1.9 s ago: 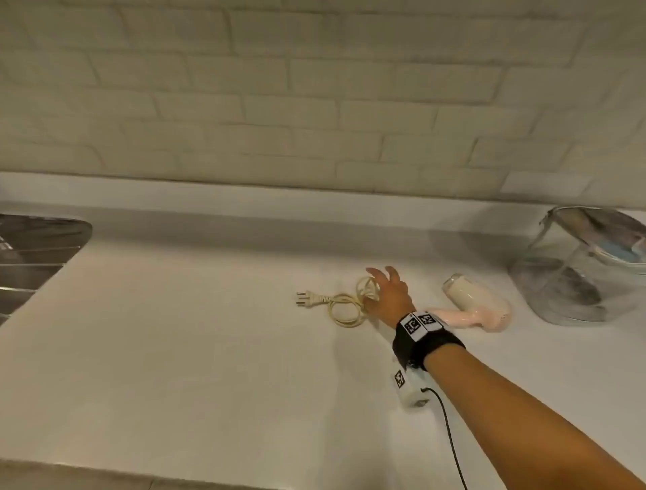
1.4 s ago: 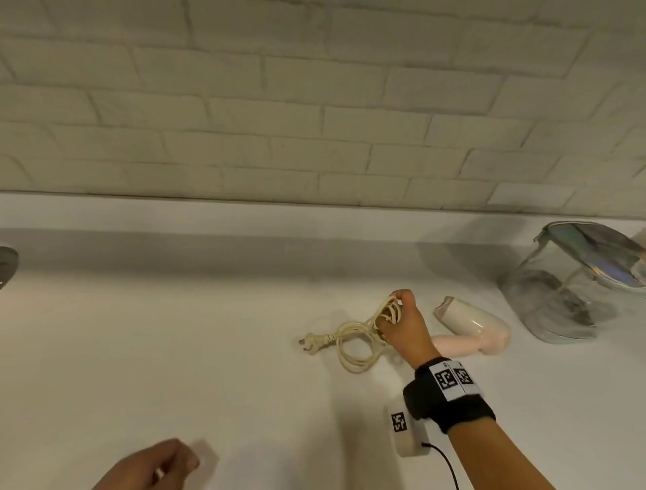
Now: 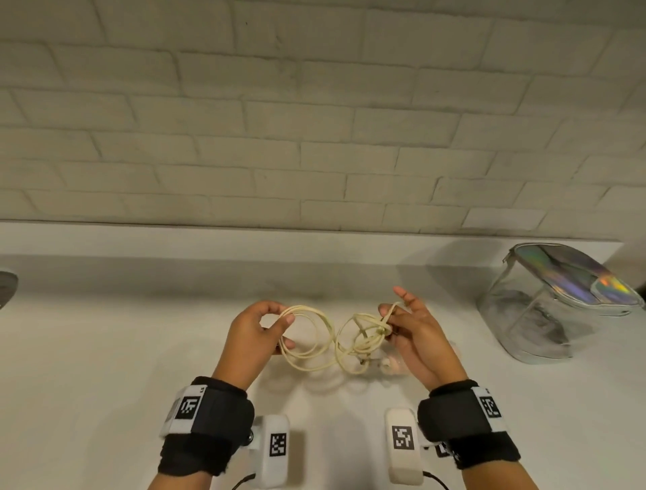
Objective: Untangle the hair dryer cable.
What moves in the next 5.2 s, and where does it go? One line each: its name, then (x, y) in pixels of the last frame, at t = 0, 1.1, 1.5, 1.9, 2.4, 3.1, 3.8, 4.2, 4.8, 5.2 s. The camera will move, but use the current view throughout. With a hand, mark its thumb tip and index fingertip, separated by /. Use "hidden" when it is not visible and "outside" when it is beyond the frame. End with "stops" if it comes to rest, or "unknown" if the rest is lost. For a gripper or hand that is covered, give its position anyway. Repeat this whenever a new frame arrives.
cream hair dryer cable with plug: (336, 340) (358, 364) (349, 342) (349, 352) (360, 367) (350, 355) (355, 361) (361, 360) (350, 386) (343, 361)
left hand: (291, 315)/(289, 312) (322, 306)/(329, 317) (275, 333)/(285, 321) (295, 335)/(291, 295) (346, 328)/(343, 328) (315, 321)/(318, 326) (347, 370)/(339, 369) (350, 368)/(329, 365) (347, 339)/(343, 343) (308, 344)/(314, 349)
right hand: (387, 315)/(390, 289) (360, 335)/(348, 296) (386, 315)/(377, 299) (370, 322)/(363, 313) (383, 314)/(360, 308) (377, 319)/(361, 305) (391, 315)/(366, 314) (397, 310)/(381, 305) (367, 352)/(357, 336) (382, 318)/(385, 325)

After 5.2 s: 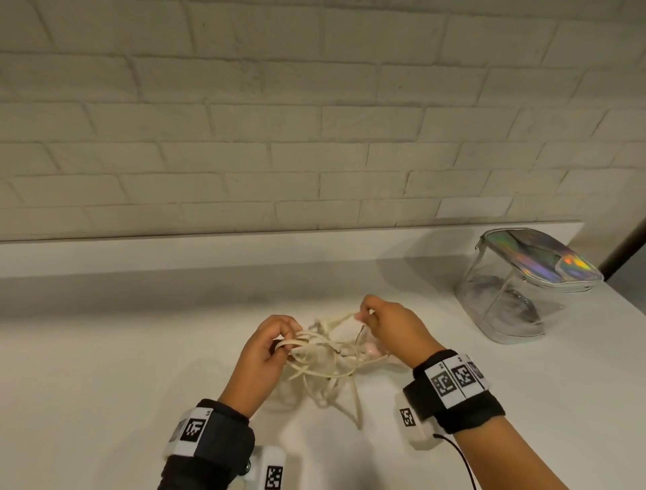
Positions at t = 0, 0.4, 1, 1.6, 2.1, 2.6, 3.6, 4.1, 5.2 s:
cream hair dryer cable with plug: (325, 359) (322, 367) (333, 399) (323, 387) (311, 379) (312, 374) (300, 343) (289, 362) (277, 352)
left hand: (289, 345)/(294, 349) (283, 342)/(284, 344) (328, 385)/(314, 402) (315, 371)/(313, 365) (303, 380)/(288, 366) (290, 373)/(286, 374) (217, 355)/(217, 370) (190, 404)/(214, 408) (183, 352)/(185, 366)
right hand: (362, 313)/(365, 319) (368, 312)/(377, 308) (345, 374)/(355, 357) (334, 379)/(329, 362) (323, 390)/(322, 362) (332, 390)/(313, 351) (369, 290)/(359, 300) (427, 263)/(414, 266) (320, 312)/(314, 308)

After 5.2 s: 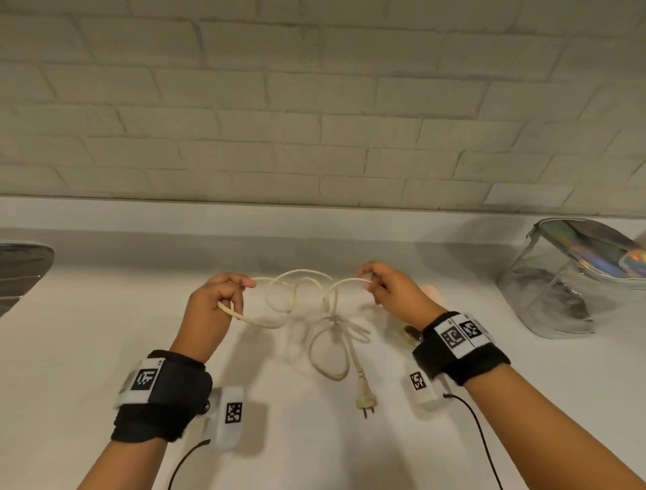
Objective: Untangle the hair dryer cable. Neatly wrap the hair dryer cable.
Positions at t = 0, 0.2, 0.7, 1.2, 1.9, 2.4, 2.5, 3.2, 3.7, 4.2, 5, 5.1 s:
cream hair dryer cable with plug: (321, 315) (301, 317) (357, 327) (371, 340) (294, 281) (232, 326) (237, 324) (242, 327) (342, 270) (376, 287) (357, 257) (377, 261)
pink and white hair dryer: (424, 308) (417, 320) (422, 324) (439, 325) (414, 318) (412, 320) (418, 319) (474, 311) (474, 308) (473, 306) (424, 319) (419, 311)
left hand: (236, 305)/(240, 317) (199, 327)/(223, 326) (309, 341)/(350, 306) (348, 336)/(344, 338) (213, 299)/(227, 304) (373, 304)/(387, 266) (397, 307)/(413, 280) (419, 315)/(407, 300) (318, 280)/(328, 287) (401, 284)/(375, 285) (282, 295)/(289, 304) (320, 327)/(321, 332)
right hand: (363, 283)/(356, 279) (395, 257)/(396, 264) (408, 266)/(403, 275) (469, 272)/(475, 292) (452, 245)/(431, 241) (429, 275)/(404, 275) (431, 276)/(407, 278) (398, 275)/(380, 297) (422, 271)/(416, 283) (389, 274)/(378, 293) (439, 255)/(430, 274) (436, 254)/(426, 271)

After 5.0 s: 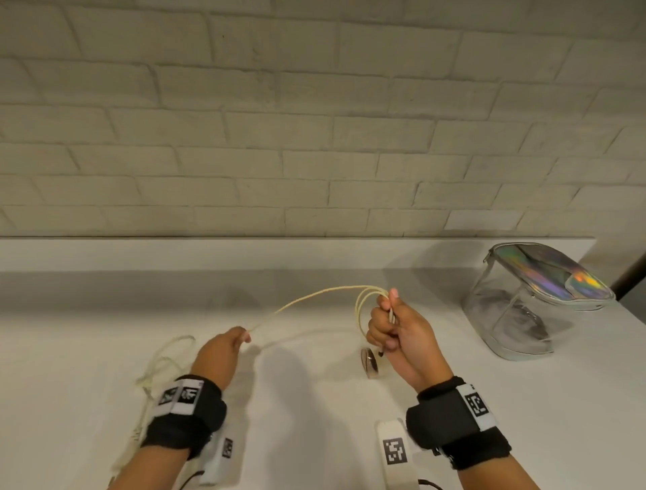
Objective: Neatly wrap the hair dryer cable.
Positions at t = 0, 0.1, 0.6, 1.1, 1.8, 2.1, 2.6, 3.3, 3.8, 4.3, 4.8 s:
cream hair dryer cable with plug: (318, 293) (338, 296) (341, 331) (354, 305) (363, 338) (324, 338) (349, 314) (352, 316) (370, 312) (363, 300) (341, 307)
pink and white hair dryer: (376, 362) (372, 352) (416, 355) (382, 363) (368, 355) (411, 361) (384, 360) (379, 361) (386, 364) (384, 361) (363, 369)
left hand: (244, 335)/(251, 344) (284, 367)/(285, 373) (342, 296)/(337, 315) (290, 346)/(276, 362) (315, 416)/(319, 409) (310, 298)/(309, 317) (291, 359)/(295, 350) (303, 369)/(308, 364) (338, 357)/(358, 350) (255, 355)/(262, 357) (147, 354)/(146, 358)
right hand: (395, 289)/(386, 310) (393, 288)/(383, 306) (352, 302)/(339, 330) (412, 284)/(407, 313) (382, 284)/(369, 296) (341, 315)/(336, 353) (392, 283)/(394, 311) (387, 287)/(388, 316) (407, 284)/(407, 312) (397, 283)/(399, 312) (381, 293)/(384, 324)

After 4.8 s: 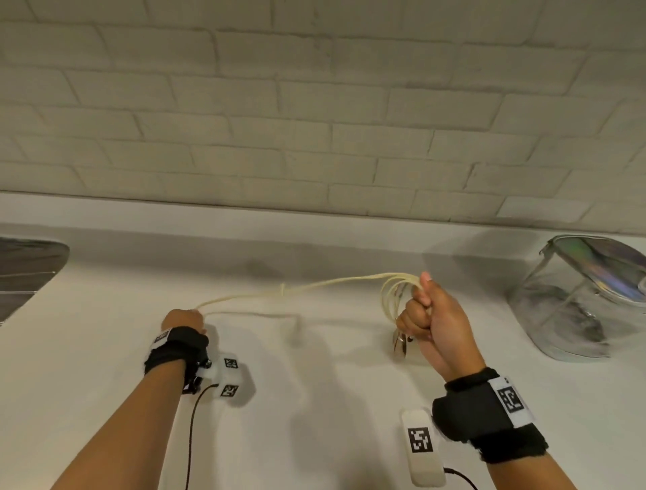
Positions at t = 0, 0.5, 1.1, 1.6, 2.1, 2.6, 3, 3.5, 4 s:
cream hair dryer cable with plug: (384, 285) (381, 286) (384, 306) (410, 283) (378, 306) (400, 289) (409, 276) (381, 296) (390, 295)
pink and white hair dryer: (406, 346) (418, 365) (426, 354) (432, 359) (478, 360) (439, 365) (433, 362) (425, 360) (435, 372)
left hand: (197, 311)/(196, 315) (208, 285)/(206, 280) (337, 305)/(348, 285) (358, 355)/(362, 359) (389, 283)/(368, 280) (334, 289)/(339, 288) (346, 314)/(354, 305) (389, 284)/(364, 280) (326, 282)/(332, 298)
right hand: (430, 273)/(431, 304) (421, 270)/(416, 299) (414, 269)/(409, 292) (442, 255)/(424, 272) (402, 271)/(395, 303) (433, 262)/(434, 290) (432, 255)/(425, 275) (389, 269)/(380, 300) (412, 266)/(428, 292)

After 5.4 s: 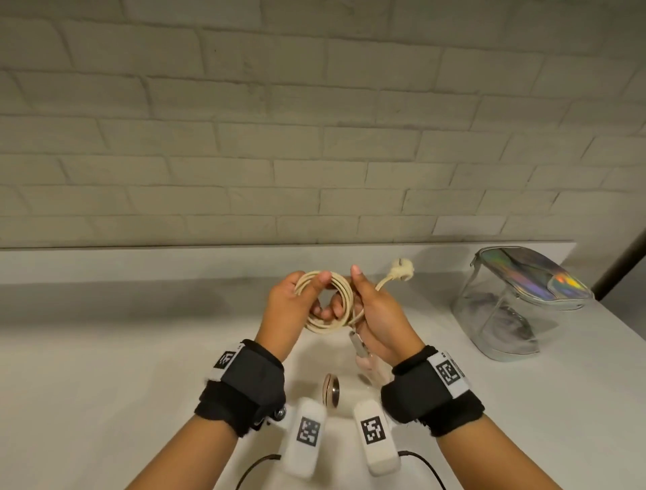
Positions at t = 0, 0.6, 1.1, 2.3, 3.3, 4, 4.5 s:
cream hair dryer cable with plug: (327, 301) (336, 300) (337, 299) (349, 304) (344, 301) (343, 304) (473, 338)
pink and white hair dryer: (355, 382) (355, 383) (355, 372) (361, 377) (357, 371) (342, 378) (398, 386)
left hand: (331, 274)/(325, 289) (329, 277)/(327, 296) (320, 270)/(330, 281) (339, 273)/(347, 287) (322, 278)/(339, 289) (323, 272)/(335, 287) (416, 299)/(427, 302)
right hand: (354, 266)/(322, 283) (361, 270)/(346, 267) (346, 263)/(334, 285) (344, 262)/(341, 298) (350, 271)/(362, 256) (373, 306)/(386, 301) (515, 346)/(492, 320)

